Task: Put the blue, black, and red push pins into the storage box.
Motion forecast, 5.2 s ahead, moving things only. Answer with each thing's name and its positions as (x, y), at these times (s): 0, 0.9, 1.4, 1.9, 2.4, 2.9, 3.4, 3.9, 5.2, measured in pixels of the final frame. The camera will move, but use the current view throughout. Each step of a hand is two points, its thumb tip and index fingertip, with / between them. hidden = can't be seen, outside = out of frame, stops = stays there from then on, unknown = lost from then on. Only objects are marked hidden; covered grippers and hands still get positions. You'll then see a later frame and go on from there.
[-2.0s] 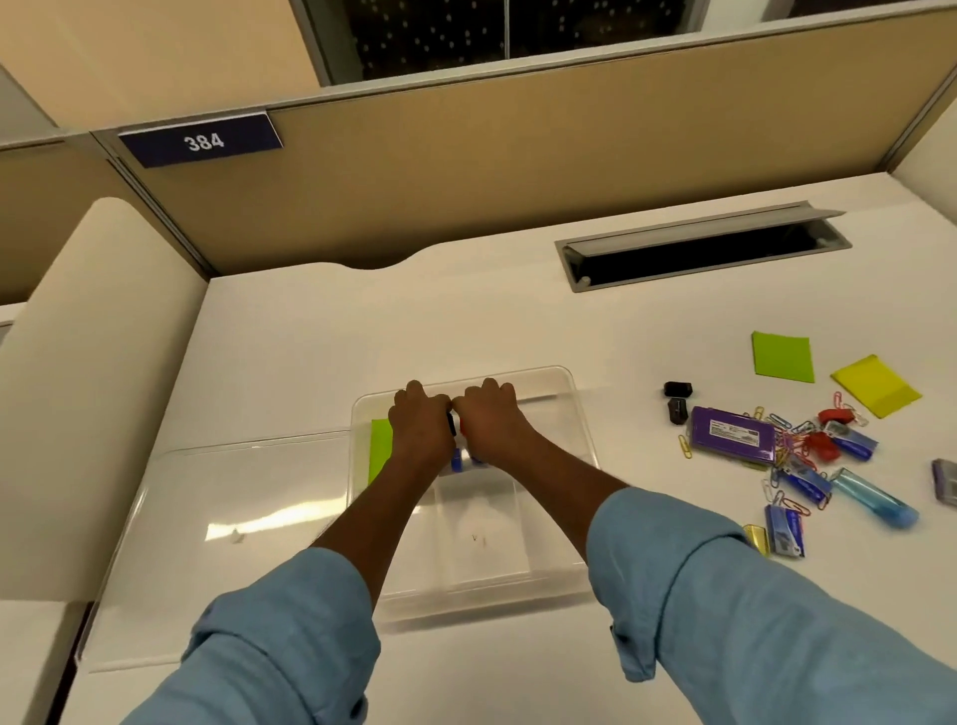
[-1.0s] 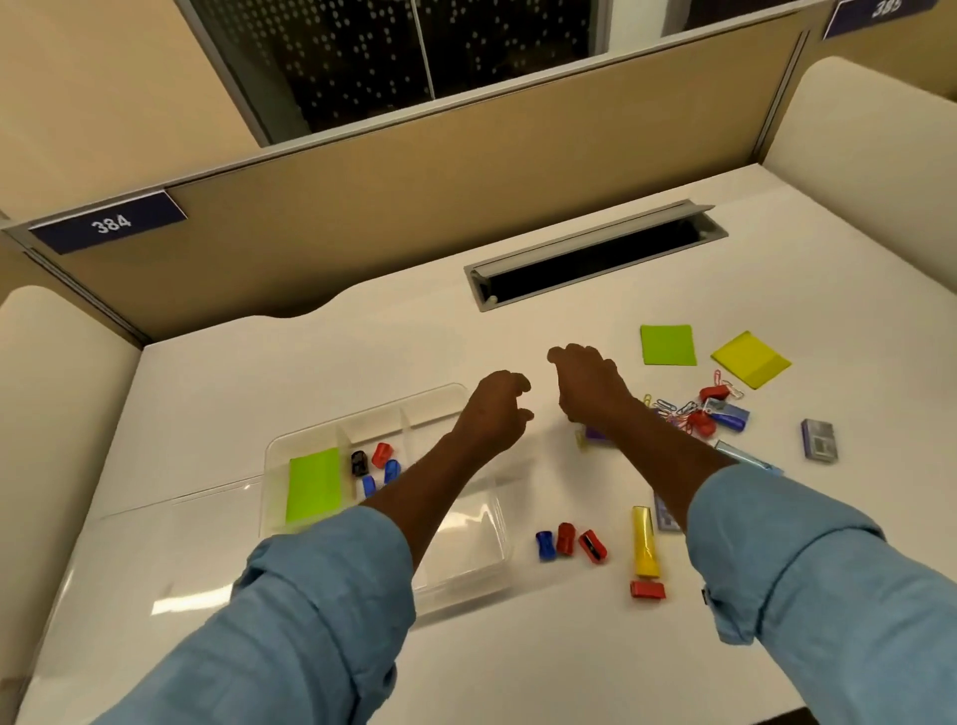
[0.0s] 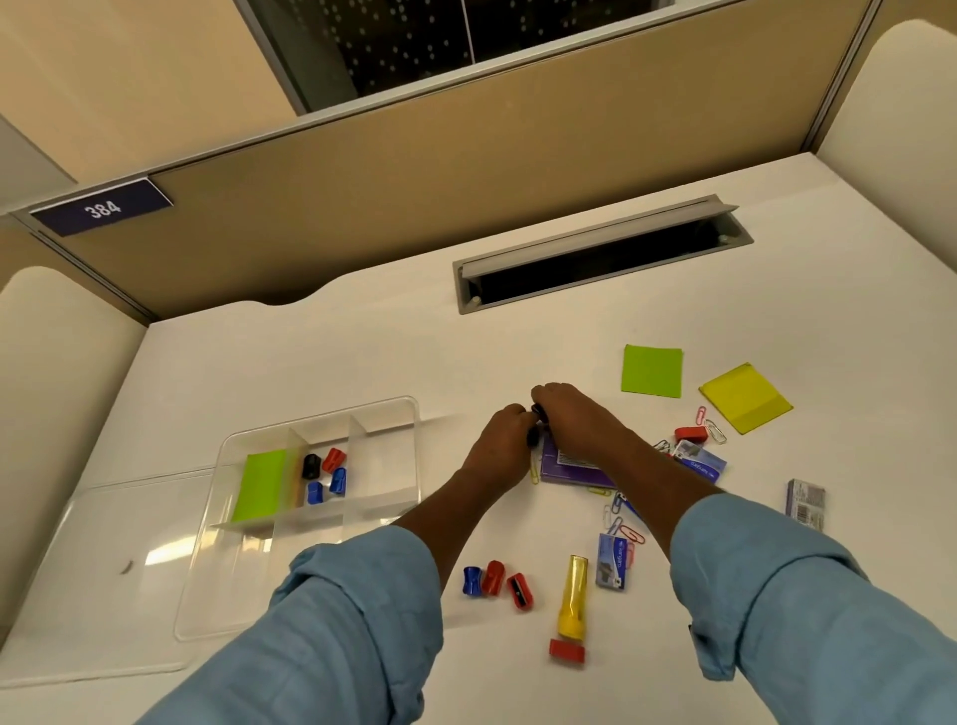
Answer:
black pencil sharpener: (532, 435) (316, 450) (311, 482) (315, 483) stops
black pencil sharpener: (538, 413) (346, 450) (333, 486) (339, 489) stops
blue pencil sharpener: (471, 580) (471, 580) (471, 580) (471, 580) (453, 550) (437, 523) (419, 493) (314, 470) (325, 465)
red pencil sharpener: (492, 577) (492, 577) (492, 577) (492, 577) (492, 577) (474, 541) (455, 501) (344, 472) (349, 464)
left hand: (533, 438)/(537, 437) (306, 471)/(312, 456) (299, 486)/(305, 454) (359, 490)/(372, 483) (470, 611)/(487, 547) (476, 582)/(478, 576) (424, 510)/(411, 481) (309, 492)/(308, 463) (481, 553)/(485, 525)
right hand: (549, 421)/(543, 417) (338, 464)/(346, 446) (336, 485)/(332, 456) (400, 472)/(396, 449) (512, 568)/(521, 527) (482, 586)/(490, 566) (436, 518)/(452, 476) (332, 492)/(334, 464) (539, 569)/(560, 552)

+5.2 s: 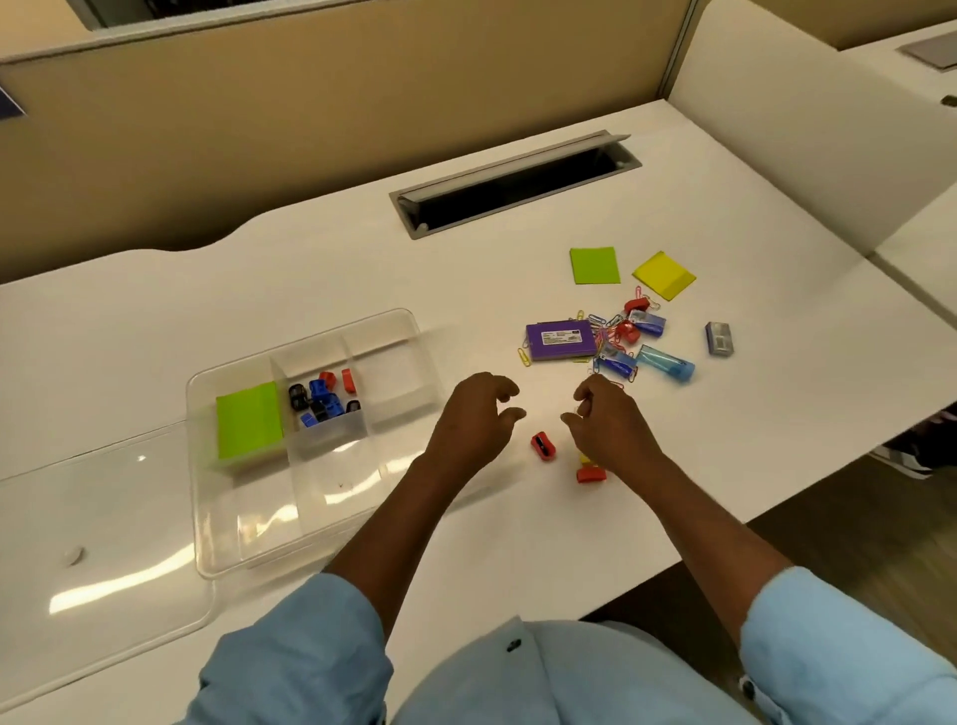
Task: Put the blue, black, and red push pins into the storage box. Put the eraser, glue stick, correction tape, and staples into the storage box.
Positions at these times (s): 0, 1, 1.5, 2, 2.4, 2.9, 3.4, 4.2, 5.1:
red pencil sharpener: (543, 445) (547, 431) (409, 388) (314, 393) (329, 379) (332, 411) (332, 411) (332, 411) hidden
red pencil sharpener: (591, 474) (499, 422) (451, 395) (411, 397) (383, 399) (350, 401) (350, 401) (350, 401) hidden
flat purple and gray box: (561, 339) (561, 339) (561, 339) (561, 339) (561, 339) (561, 339) (552, 339) (553, 328) (436, 328)
left hand: (521, 407)/(515, 388) (565, 441)/(547, 412) (416, 404)/(403, 374) (322, 408)/(320, 398) (331, 397)/(326, 379) (458, 349)/(449, 326) (542, 366)/(529, 342) (542, 370)/(523, 349) (433, 331)/(418, 334)
right hand: (563, 415)/(576, 399) (592, 463)/(607, 401) (443, 396)/(433, 385) (335, 399)/(318, 383) (337, 389)/(327, 367) (497, 332)/(497, 303) (560, 365)/(559, 321) (553, 356)/(567, 309) (428, 352)/(443, 343)

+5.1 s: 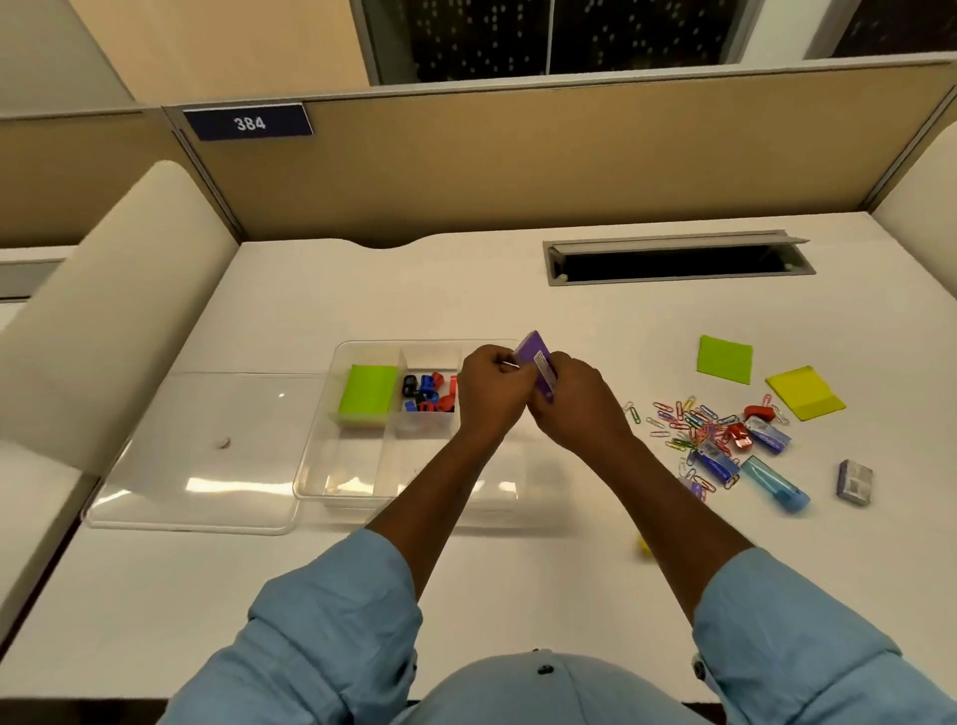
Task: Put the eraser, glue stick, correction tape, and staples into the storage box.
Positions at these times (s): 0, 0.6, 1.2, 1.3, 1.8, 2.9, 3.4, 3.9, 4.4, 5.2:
flat purple and gray box: (537, 363) (370, 413) (341, 456) (346, 463) (354, 479) (350, 463) stops
yellow glue tube: (643, 546) (643, 546) (643, 546) (643, 546) (643, 546) (643, 546) (643, 546) (657, 525) (648, 507) (479, 419)
light blue glue tube: (775, 484) (775, 484) (775, 484) (775, 484) (775, 484) (775, 484) (775, 484) (757, 471) (762, 474) (553, 407)
left hand: (533, 365)/(520, 363) (351, 391)/(347, 379) (329, 429)/(332, 420) (329, 440)/(339, 426) (350, 450)/(352, 443) (416, 412)/(429, 404) (616, 534)/(614, 456) (662, 580)/(663, 483) (665, 553)/(649, 468) (499, 462)/(471, 387)
right hand: (523, 382)/(539, 378) (377, 409)/(380, 393) (354, 429)/(356, 422) (354, 434)/(356, 429) (359, 440)/(366, 438) (443, 419)/(431, 412) (652, 462)/(654, 445) (758, 494)/(787, 464) (779, 508)/(792, 476) (527, 432)/(550, 372)

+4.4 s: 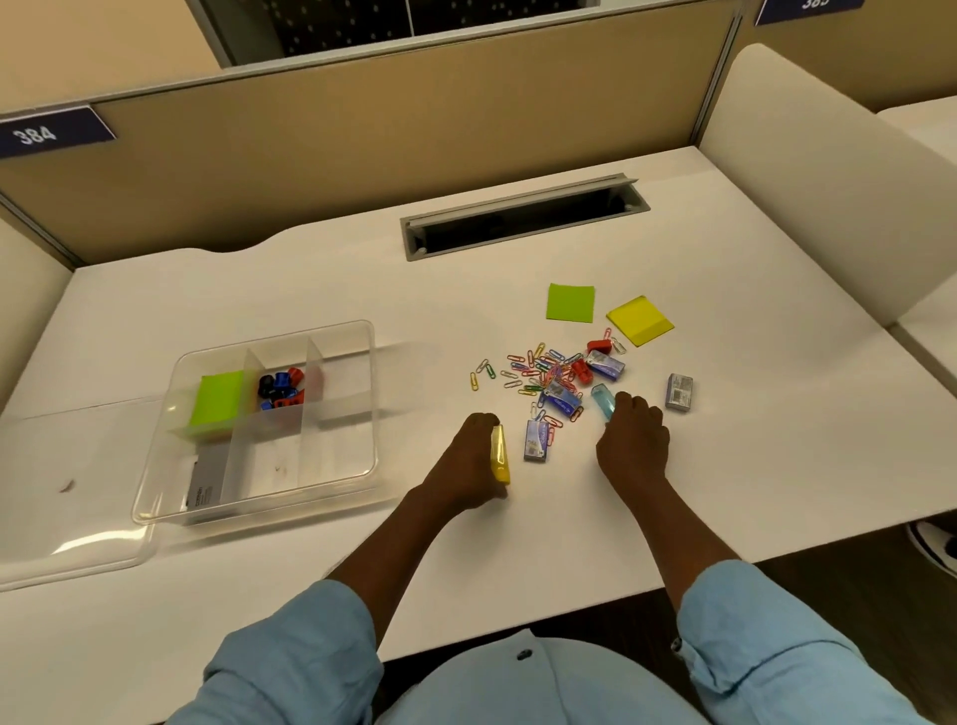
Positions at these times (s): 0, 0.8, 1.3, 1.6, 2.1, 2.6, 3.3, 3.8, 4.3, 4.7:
yellow glue tube: (498, 454) (313, 404) (244, 438) (271, 456) (274, 468) (268, 457) stops
light blue glue tube: (604, 402) (384, 378) (282, 431) (278, 449) (291, 464) (278, 453) (285, 458) stops
blue and white eraser: (535, 439) (535, 439) (535, 439) (535, 439) (535, 439) (535, 439) (535, 439) (535, 439) (531, 425) (454, 389)
blue and white eraser: (561, 401) (561, 401) (561, 401) (561, 401) (561, 401) (561, 401) (561, 401) (552, 392) (550, 381) (495, 368)
left hand: (511, 493)/(494, 417) (333, 442)/(297, 374) (251, 476)/(244, 398) (265, 484)/(273, 410) (283, 482)/(267, 402) (274, 475)/(267, 399) (442, 429)/(435, 388) (535, 472)/(529, 407) (537, 446)/(527, 411) (450, 410)/(450, 356)
right hand: (615, 430)/(624, 398) (355, 407)/(372, 345) (259, 468)/(271, 400) (251, 480)/(260, 407) (262, 485)/(274, 403) (247, 479)/(267, 388) (470, 394)/(481, 364) (553, 411)/(568, 374) (546, 391)/(552, 358) (491, 387)/(497, 347)

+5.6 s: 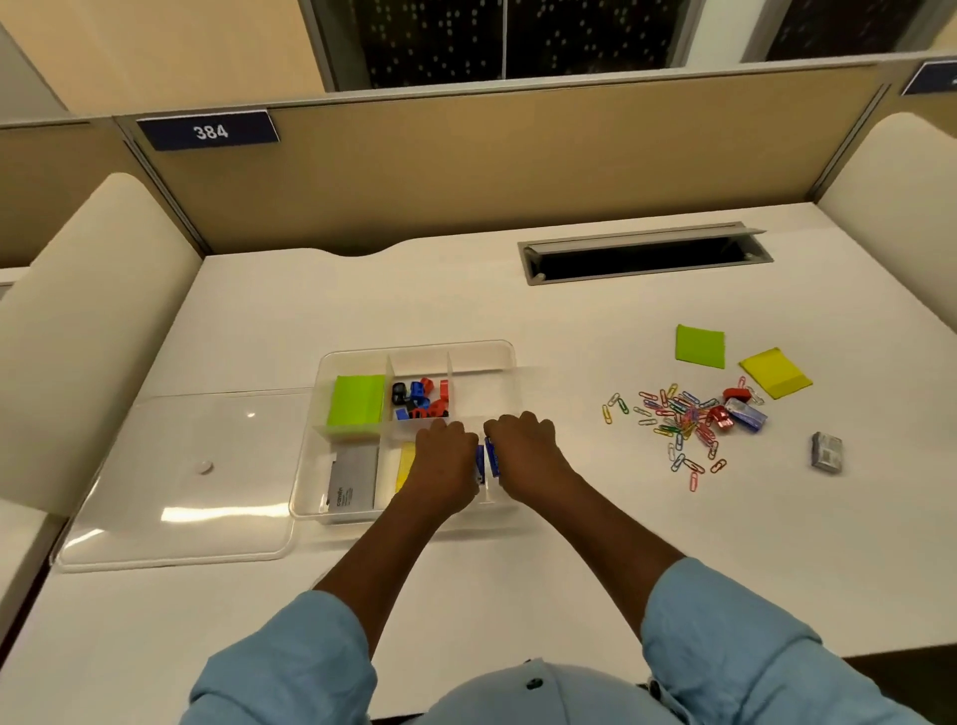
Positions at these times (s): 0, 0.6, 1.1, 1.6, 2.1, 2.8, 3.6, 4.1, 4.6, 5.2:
red pencil sharpener: (719, 419) (719, 419) (719, 419) (721, 418) (724, 418) (726, 416) (477, 371) (406, 399) stops
red pencil sharpener: (737, 395) (737, 395) (737, 395) (737, 395) (727, 393) (743, 379) (509, 392) (420, 404) (442, 408) (423, 411)
left hand: (477, 482)/(470, 447) (499, 432)/(497, 418) (588, 412)/(593, 412) (721, 432)/(705, 410) (744, 429)/(729, 418) (732, 408)/(718, 415) (481, 367)/(477, 356) (402, 405)/(409, 396) (430, 391)/(430, 386) (624, 391)/(617, 406)
right hand: (499, 473)/(491, 440) (515, 442)/(518, 416) (609, 430)/(614, 408) (742, 408)/(748, 393) (733, 391)/(733, 385) (745, 378)/(739, 373) (506, 388)/(503, 382) (425, 414)/(415, 398) (448, 404)/(448, 379) (622, 403)/(628, 390)

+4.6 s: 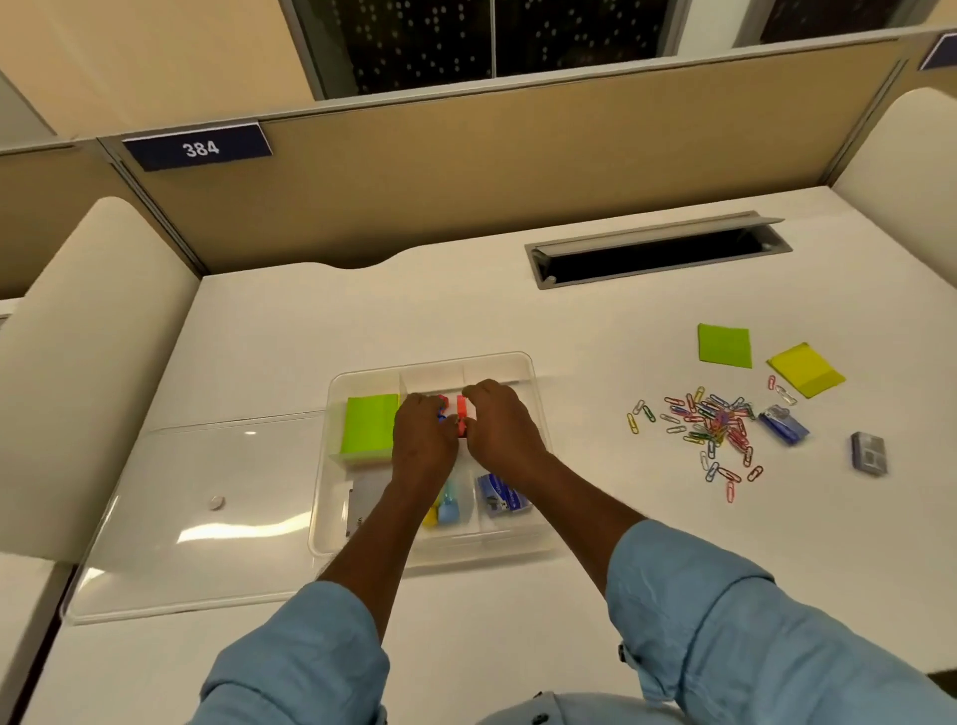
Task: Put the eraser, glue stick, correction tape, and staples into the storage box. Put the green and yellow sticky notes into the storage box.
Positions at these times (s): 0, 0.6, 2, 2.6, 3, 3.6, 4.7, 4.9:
blue and white eraser: (783, 425) (783, 425) (796, 419) (610, 439) (499, 472) (494, 483) (526, 475) hidden
eraser with barcode label: (869, 453) (869, 453) hidden (652, 415) (539, 458) (512, 488) (538, 473) hidden
red pencil sharpener: (462, 428) (441, 431) (441, 431) (441, 431) hidden hidden hidden hidden
left hand: (449, 412)/(448, 406) (656, 404)/(649, 419) (786, 437)/(775, 408) (606, 462)/(590, 416) (504, 488)/(492, 444) (500, 504)/(487, 454) (728, 389)/(700, 380) (744, 371)/(707, 364)
right hand: (470, 425)/(467, 398) (653, 414)/(657, 400) (806, 432)/(810, 408) (642, 441)/(642, 389) (536, 486)/(527, 449) (510, 496)/(503, 464) (742, 384)/(781, 358) (775, 366)/(819, 344)

